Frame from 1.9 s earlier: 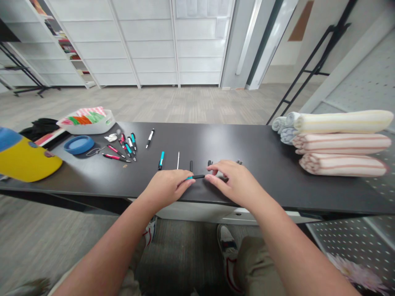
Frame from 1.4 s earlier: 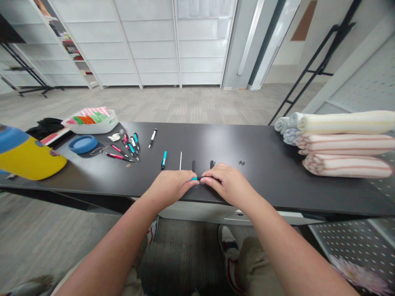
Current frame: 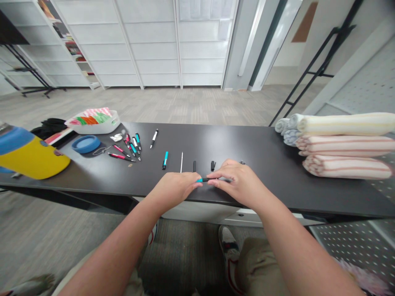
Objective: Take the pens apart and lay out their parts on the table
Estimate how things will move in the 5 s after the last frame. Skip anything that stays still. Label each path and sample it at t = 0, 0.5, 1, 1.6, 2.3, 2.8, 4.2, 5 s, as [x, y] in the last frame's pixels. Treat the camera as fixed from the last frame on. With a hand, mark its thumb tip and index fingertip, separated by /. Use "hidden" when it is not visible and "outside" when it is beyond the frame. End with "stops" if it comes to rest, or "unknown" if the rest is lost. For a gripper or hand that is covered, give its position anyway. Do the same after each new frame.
teal pen barrel: [199, 181] [198, 181] [199, 183] [199, 183] [182, 173] stops
black rubber pen grip: [207, 180] [207, 180] [209, 182] [210, 182] [240, 164] [217, 166] [213, 166] [212, 168]
left hand: [200, 186]/[196, 185] [199, 185]/[195, 184] [199, 187]/[195, 187] [199, 187]/[197, 186] [187, 179]/[184, 183] [184, 175]/[179, 181] stops
right hand: [210, 182]/[206, 180] [212, 181]/[208, 179] [202, 187]/[200, 183] [207, 186]/[205, 183] [238, 170]/[236, 168] [219, 168]/[214, 162] [213, 172]/[212, 158] [213, 174]/[208, 158]

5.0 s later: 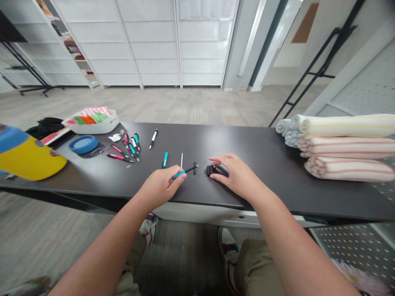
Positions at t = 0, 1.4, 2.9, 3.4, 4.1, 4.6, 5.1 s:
teal pen barrel: [179, 174] [179, 174] [179, 174] [182, 177] [191, 182] stops
black rubber pen grip: [212, 169] [206, 170] [208, 166] [205, 166] stops
left hand: [184, 176]/[180, 181] [184, 177]/[179, 182] [185, 177]/[179, 182] [186, 181]/[182, 184] [190, 186]/[184, 187] stops
right hand: [213, 176]/[208, 160] [207, 176]/[202, 163] [209, 172]/[204, 159] [204, 174]/[201, 166] [196, 184]/[201, 187] [198, 184]/[199, 184] [197, 186]/[197, 183]

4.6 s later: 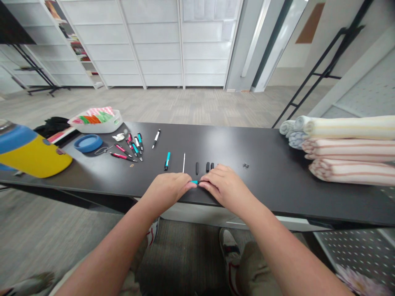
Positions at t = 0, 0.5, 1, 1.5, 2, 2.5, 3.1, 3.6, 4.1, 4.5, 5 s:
black pen tube: hidden hidden hidden hidden hidden [203, 179] [209, 171] [205, 172] [202, 172] [202, 170] [199, 167]
white pen refill: hidden hidden hidden hidden hidden hidden [197, 172] [191, 162] stops
left hand: [194, 186]/[186, 186] [194, 186]/[187, 186] [194, 186]/[187, 187] [194, 186]/[186, 186] [194, 185]/[186, 186] [191, 182]/[186, 184] [185, 175]/[192, 172] [182, 169]/[186, 165] stops
right hand: [201, 185]/[202, 184] [200, 186]/[200, 184] [200, 185]/[199, 179] [200, 184]/[198, 183] [199, 185]/[199, 182] [204, 181]/[202, 180] [210, 173]/[206, 172] [204, 171]/[204, 173] [204, 178]/[204, 175] [207, 177]/[202, 174] [200, 177]/[197, 173]

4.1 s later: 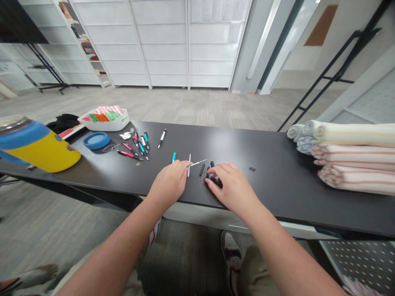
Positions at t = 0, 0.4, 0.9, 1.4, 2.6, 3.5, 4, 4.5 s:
left hand: [186, 170]/[191, 166] [187, 170]/[191, 165] [188, 171]/[192, 166] [191, 175]/[196, 172] stops
right hand: [209, 180]/[209, 176] [213, 179]/[207, 175] [205, 178]/[202, 173] [207, 177]/[203, 175] [219, 173]/[215, 168] [211, 176]/[205, 171] [222, 176]/[213, 164] [216, 175]/[211, 166]

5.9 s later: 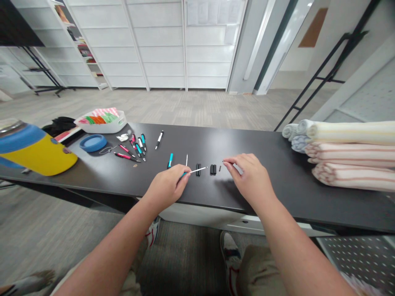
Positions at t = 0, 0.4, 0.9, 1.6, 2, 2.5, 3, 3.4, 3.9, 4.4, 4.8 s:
white pen refill: [197, 170] [197, 168] [197, 168] [196, 169] [196, 169] [197, 168] [197, 169] [202, 175] [203, 169] [198, 163] [184, 162]
small pen spring: [223, 162] [223, 168] [221, 171] hidden hidden hidden hidden hidden hidden [224, 170] hidden
left hand: [188, 176]/[190, 175] [187, 175]/[189, 174] [187, 175]/[189, 174] [187, 176]/[189, 174] [187, 176]/[189, 174] [187, 175]/[189, 174] [188, 176]/[189, 174] [190, 180]/[193, 178] [185, 176]/[188, 174] [184, 175]/[183, 177] [179, 173]/[173, 179]
right hand: [225, 165]/[223, 166] [226, 170]/[225, 171] [224, 174]/[221, 170] [224, 175]/[220, 170] [223, 173]/[220, 167] [220, 171]/[217, 165] [223, 173]/[219, 168] [211, 179]/[209, 170] [219, 171]/[216, 172] [218, 171]/[213, 163] [220, 170]/[216, 163]

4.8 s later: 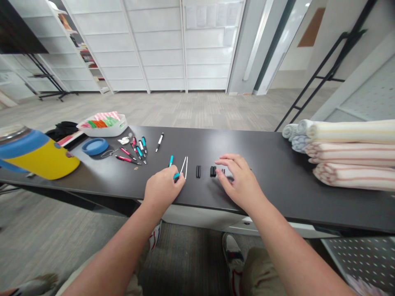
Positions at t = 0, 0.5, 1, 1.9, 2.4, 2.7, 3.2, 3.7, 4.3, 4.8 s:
teal pen barrel: [177, 176] [177, 175] [158, 164] [209, 171] [213, 173] [212, 174] [219, 170] [214, 171] [198, 173] [191, 173]
left hand: [180, 175]/[173, 182] [180, 176]/[180, 179] [156, 155]/[157, 154] [204, 169]/[201, 168] [205, 182]/[208, 178] [203, 183]/[206, 181] [196, 188]/[199, 190] [162, 180]/[166, 181] [176, 174]/[175, 176] [191, 176]/[193, 184]
right hand: [220, 171]/[216, 165] [219, 173]/[214, 170] [218, 174]/[213, 172] [213, 177]/[210, 172] [215, 172]/[214, 171] [213, 176]/[212, 173] [221, 168]/[221, 167] [216, 175]/[214, 172] [205, 188]/[195, 181] [200, 195]/[186, 185]

